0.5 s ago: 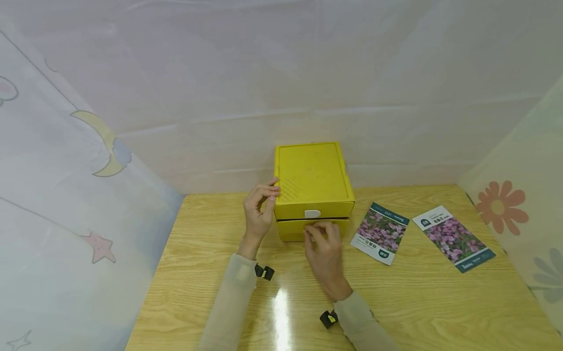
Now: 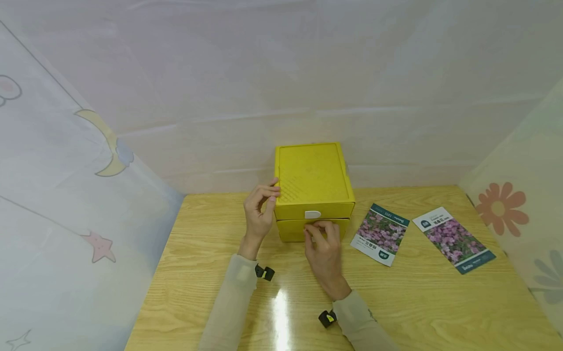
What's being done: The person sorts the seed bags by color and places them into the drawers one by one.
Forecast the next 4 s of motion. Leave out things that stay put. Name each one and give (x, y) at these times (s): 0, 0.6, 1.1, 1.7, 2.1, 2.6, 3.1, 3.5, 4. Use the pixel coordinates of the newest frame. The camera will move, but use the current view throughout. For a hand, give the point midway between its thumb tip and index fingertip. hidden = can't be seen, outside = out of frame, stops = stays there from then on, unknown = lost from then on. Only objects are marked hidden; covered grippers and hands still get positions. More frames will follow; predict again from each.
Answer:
yellow drawer with white handle: (299, 238) (299, 238) (299, 238) (299, 238) (299, 238) (311, 233) (311, 236) stops
right hand: (311, 230) (311, 230) (312, 236) (319, 241) stops

